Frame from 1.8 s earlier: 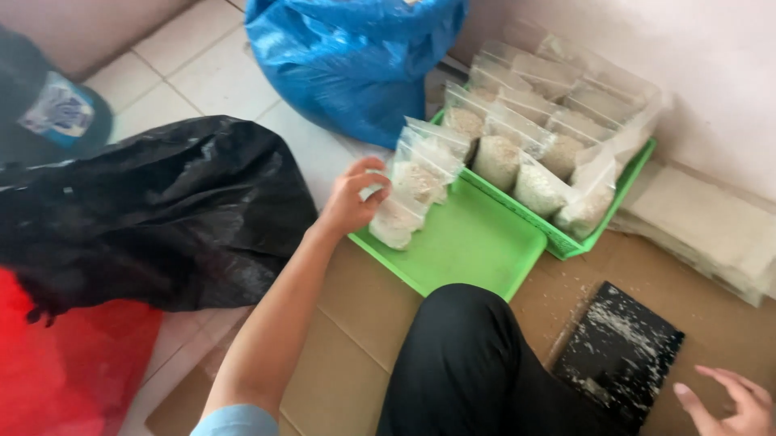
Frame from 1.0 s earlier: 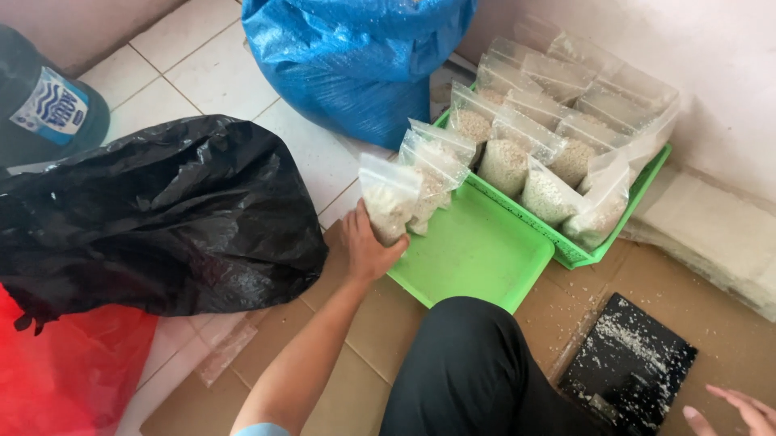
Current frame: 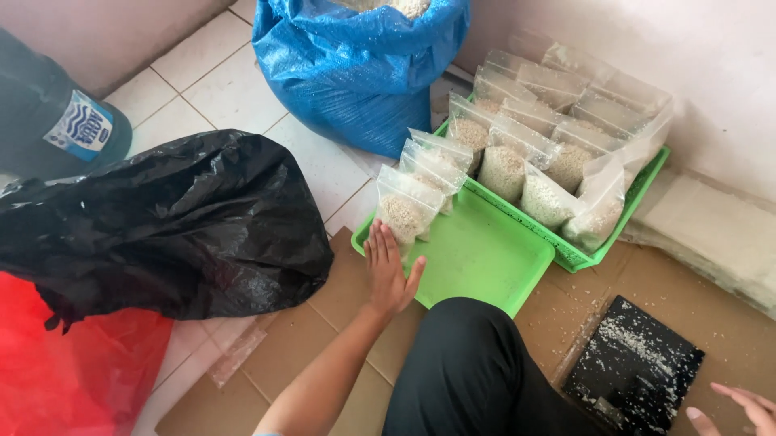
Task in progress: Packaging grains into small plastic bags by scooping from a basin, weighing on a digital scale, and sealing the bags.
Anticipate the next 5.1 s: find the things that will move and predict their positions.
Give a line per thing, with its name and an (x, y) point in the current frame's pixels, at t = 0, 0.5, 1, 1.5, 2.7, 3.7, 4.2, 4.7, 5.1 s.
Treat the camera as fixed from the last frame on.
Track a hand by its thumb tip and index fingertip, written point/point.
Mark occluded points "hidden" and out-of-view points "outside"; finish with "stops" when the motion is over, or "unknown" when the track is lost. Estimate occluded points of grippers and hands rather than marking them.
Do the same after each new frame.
clear zip bag: hidden hidden (749, 232) (737, 233) outside (751, 432) (757, 423) (753, 419) (749, 423)
left hand: (421, 259)/(384, 227) (419, 243)/(401, 220) (669, 303)/(664, 273) (702, 232)/(646, 198) (752, 317)/outside (684, 405)/(669, 346) (686, 414)/(680, 350) outside/(685, 351) outside/(669, 341)
right hand: (685, 402)/(712, 383) (687, 410)/(708, 383) (682, 407)/(691, 379) (672, 397)/(679, 370) (767, 419)/outside outside outside/(773, 415) outside/(745, 406) outside/(745, 420)

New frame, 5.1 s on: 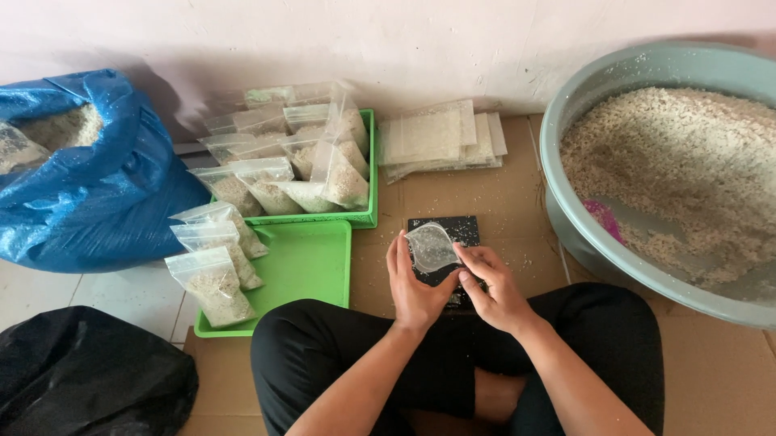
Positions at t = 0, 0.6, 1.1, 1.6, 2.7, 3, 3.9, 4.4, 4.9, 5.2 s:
clear zip bag: (433, 248) (437, 251) (451, 258) (448, 271) (636, 116) (624, 110) (608, 109) (615, 122) (622, 142) (617, 149)
pink plastic scoop: (603, 219) (603, 219) (603, 219) (603, 219) (592, 227) (627, 200) (590, 203) (679, 189) (707, 110) (693, 110)
left hand: (461, 271)/(400, 232) (460, 265)/(421, 238) (463, 282)/(433, 239) (475, 296)/(437, 238) (652, 148)/(622, 84) (646, 138)/(601, 85) (640, 140)/(581, 89) (637, 158)/(596, 95) (637, 173)/(611, 109) (630, 178)/(612, 113)
right hand: (464, 273)/(455, 245) (462, 273)/(453, 248) (460, 282)/(468, 235) (447, 291)/(447, 259) (610, 262)/(612, 265) (657, 222)/(648, 223) (612, 210)/(605, 224) (718, 210)/(738, 241) (754, 146)/(746, 154) (726, 143)/(736, 146)

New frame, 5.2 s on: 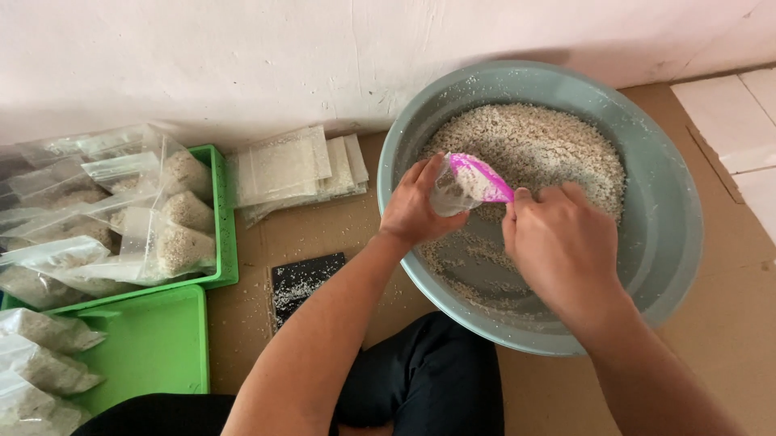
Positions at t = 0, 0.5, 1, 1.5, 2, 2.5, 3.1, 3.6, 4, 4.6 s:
clear zip bag: (451, 190) (443, 173) (440, 169) (441, 170) (448, 186) (452, 184) (456, 199) stops
pink plastic scoop: (484, 180) (503, 227) (448, 232) (491, 237) (486, 170) (494, 163) (526, 236) (568, 243) (556, 233) (546, 218)
left hand: (466, 218)/(441, 154) (459, 199)/(426, 149) (459, 195)/(419, 148) (463, 199)/(421, 149) (466, 211)/(437, 157) (466, 216)/(436, 161) (460, 228)/(450, 172) (473, 236)/(448, 187) (467, 212)/(449, 183) (475, 220)/(450, 176)
right hand: (516, 210)/(528, 208) (528, 235)/(537, 250) (465, 238)/(467, 247) (539, 249)/(543, 267) (539, 197)/(533, 194) (535, 191)/(545, 220) (548, 244)/(566, 260) (585, 248)/(603, 268) (575, 239)/(586, 255) (582, 239)/(579, 257)

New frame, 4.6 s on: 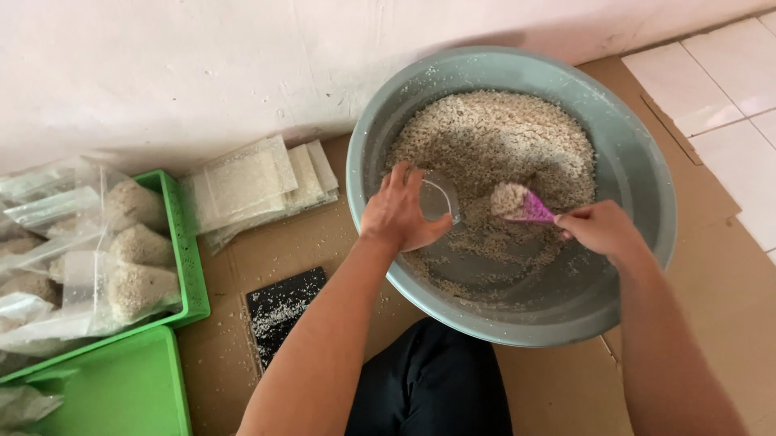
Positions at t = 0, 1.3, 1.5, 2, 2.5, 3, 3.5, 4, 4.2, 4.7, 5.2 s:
pink plastic scoop: (523, 205) (501, 224) (501, 213) (487, 213) (499, 180) (468, 187) (572, 222) (532, 218) (519, 209) (467, 203) (476, 173)
right hand: (561, 221)/(560, 239) (525, 229)/(538, 246) (522, 218)/(536, 234) (512, 218)/(516, 231) (540, 206)/(537, 208) (510, 207)/(506, 208) (601, 233)/(618, 248) (555, 225)/(571, 243) (535, 212)/(553, 230) (486, 217)/(486, 218) (523, 201)/(517, 195)

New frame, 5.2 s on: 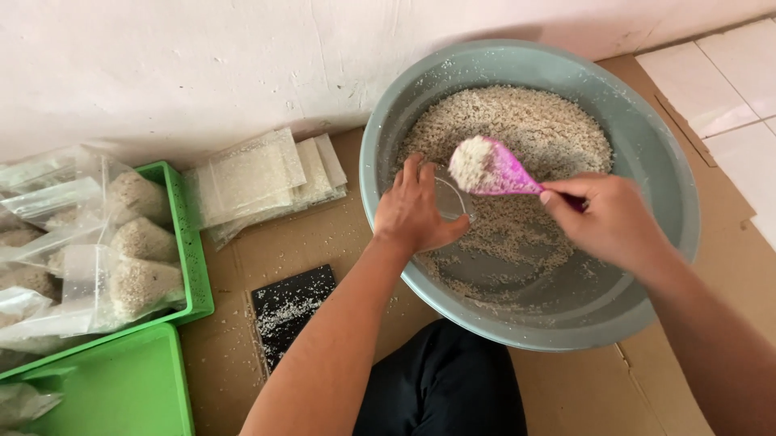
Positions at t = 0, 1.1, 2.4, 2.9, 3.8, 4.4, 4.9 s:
pink plastic scoop: (495, 170) (499, 202) (516, 233) (476, 200) (485, 184) (513, 228) (468, 203)
right hand: (545, 199)/(537, 193) (517, 209)/(522, 220) (547, 241)/(560, 255) (488, 211)/(488, 217) (527, 218)/(525, 204) (537, 231)/(547, 247) (477, 210)/(481, 220)

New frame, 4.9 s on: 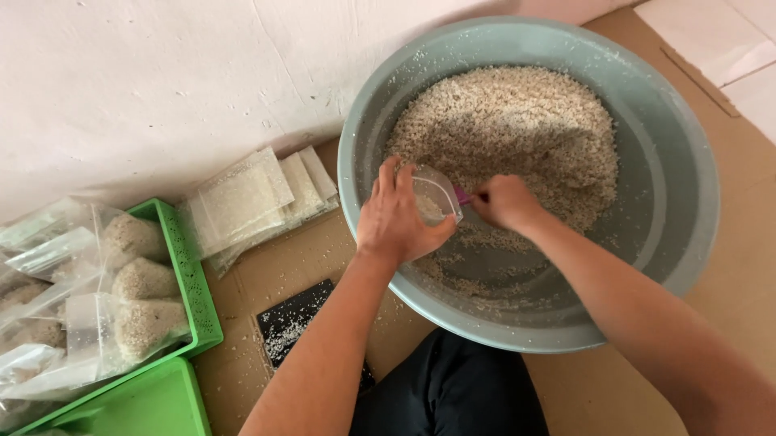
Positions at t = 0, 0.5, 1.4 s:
pink plastic scoop: (462, 196) (491, 157) (502, 202)
right hand: (471, 203)/(478, 212) (545, 183)/(537, 175) (538, 206)/(538, 217)

